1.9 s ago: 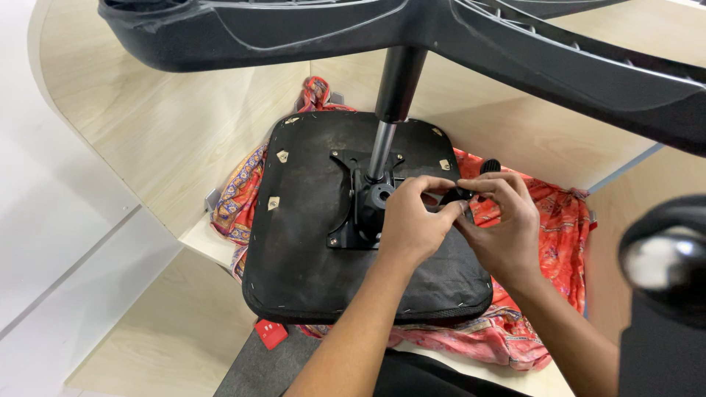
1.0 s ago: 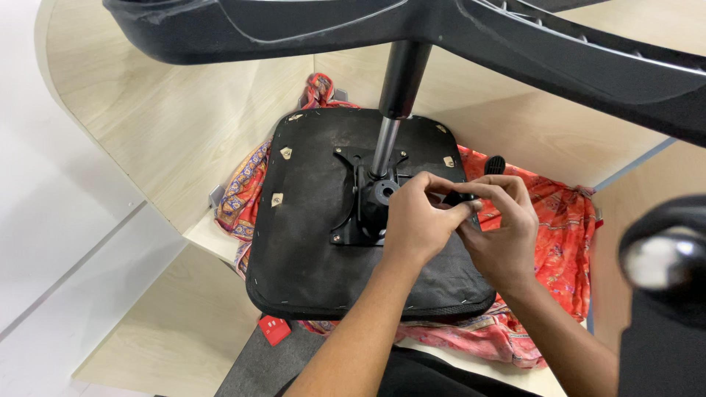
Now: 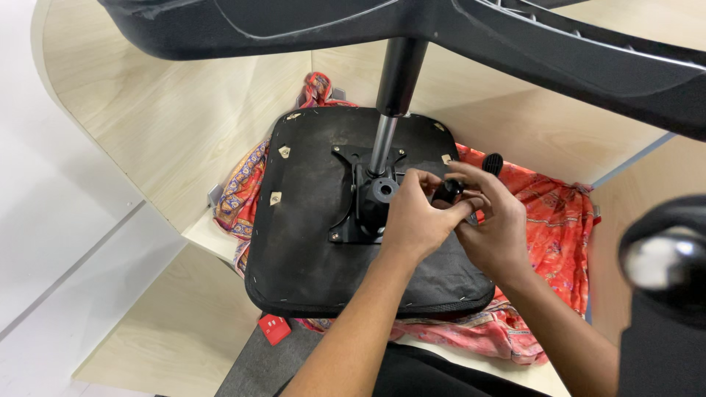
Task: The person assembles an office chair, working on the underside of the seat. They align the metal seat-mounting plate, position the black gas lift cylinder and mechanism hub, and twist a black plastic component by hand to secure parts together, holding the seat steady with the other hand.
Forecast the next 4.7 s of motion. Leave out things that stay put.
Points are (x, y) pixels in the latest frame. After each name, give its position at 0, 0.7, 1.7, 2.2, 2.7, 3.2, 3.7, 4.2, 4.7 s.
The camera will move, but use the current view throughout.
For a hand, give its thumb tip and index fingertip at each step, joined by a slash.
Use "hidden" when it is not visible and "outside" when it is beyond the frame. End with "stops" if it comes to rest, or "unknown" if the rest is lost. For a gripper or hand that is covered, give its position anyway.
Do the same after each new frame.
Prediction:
small black plastic knob: (448, 192) (449, 187) (430, 169) (398, 168) (397, 172) (394, 173) (399, 173) (396, 177) (393, 182)
small metal bolt: hidden hidden hidden (416, 238) (417, 242) (417, 239) (418, 240) (420, 235) (442, 243)
left hand: (473, 204)/(436, 186) (466, 193)/(447, 176) (444, 172)/(431, 160) (413, 170)/(404, 161) (413, 174)/(403, 164) (410, 175)/(399, 164) (415, 175)/(404, 165) (412, 178)/(404, 169) (410, 183)/(400, 175)
right hand: (452, 212)/(453, 165) (454, 210)/(453, 170) (450, 224)/(445, 197) (417, 243)/(418, 232) (416, 243)/(418, 234) (414, 241)/(424, 236) (421, 247)/(415, 229) (428, 229)/(431, 222) (443, 253)/(449, 241)

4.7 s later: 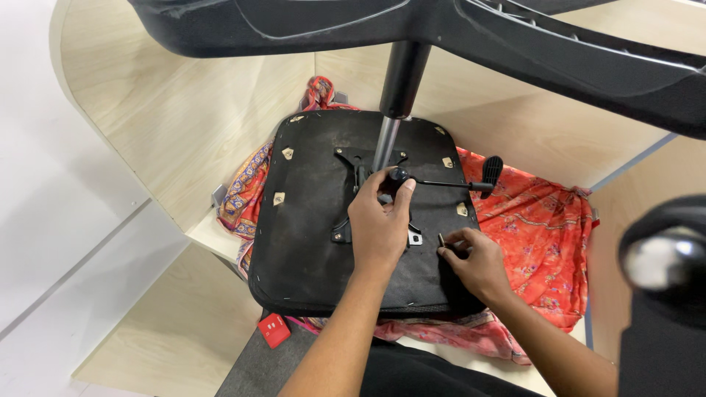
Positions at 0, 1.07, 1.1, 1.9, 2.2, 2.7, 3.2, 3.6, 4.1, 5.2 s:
small black plastic knob: (395, 179) (353, 171) (353, 170) (348, 172) (339, 173) (355, 171) (352, 174) (360, 175) (360, 191) (343, 180)
left hand: (412, 180)/(401, 172) (365, 178)/(346, 161) (364, 178)/(346, 161) (361, 179)/(341, 165) (355, 178)/(329, 182) (364, 179)/(349, 155) (358, 163)/(350, 142) (376, 174)/(357, 169) (380, 192)/(362, 169) (360, 174)/(336, 151)
right hand: (442, 250)/(449, 239) (353, 199)/(358, 171) (353, 199)/(358, 171) (348, 201)/(351, 172) (350, 196)/(343, 155) (357, 192)/(347, 155) (362, 192)/(351, 156) (367, 187)/(357, 162) (370, 211)/(363, 181) (358, 203)/(342, 168)

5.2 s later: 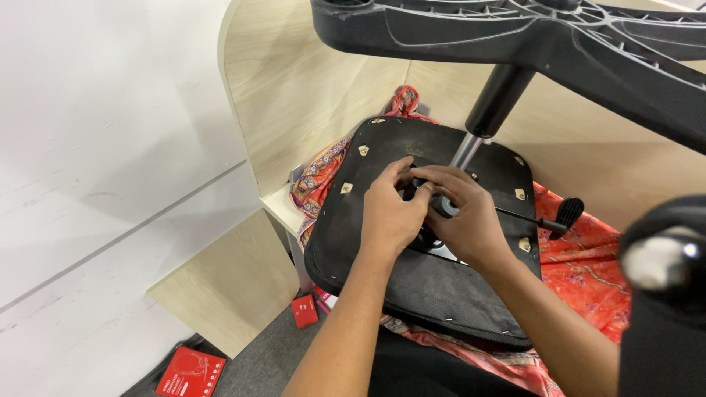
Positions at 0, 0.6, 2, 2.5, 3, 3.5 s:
left hand: (430, 183)/(411, 157) (435, 185)/(406, 175) (428, 188)/(407, 181) (429, 188)/(405, 182) (428, 191)/(398, 175) (430, 187)/(404, 172)

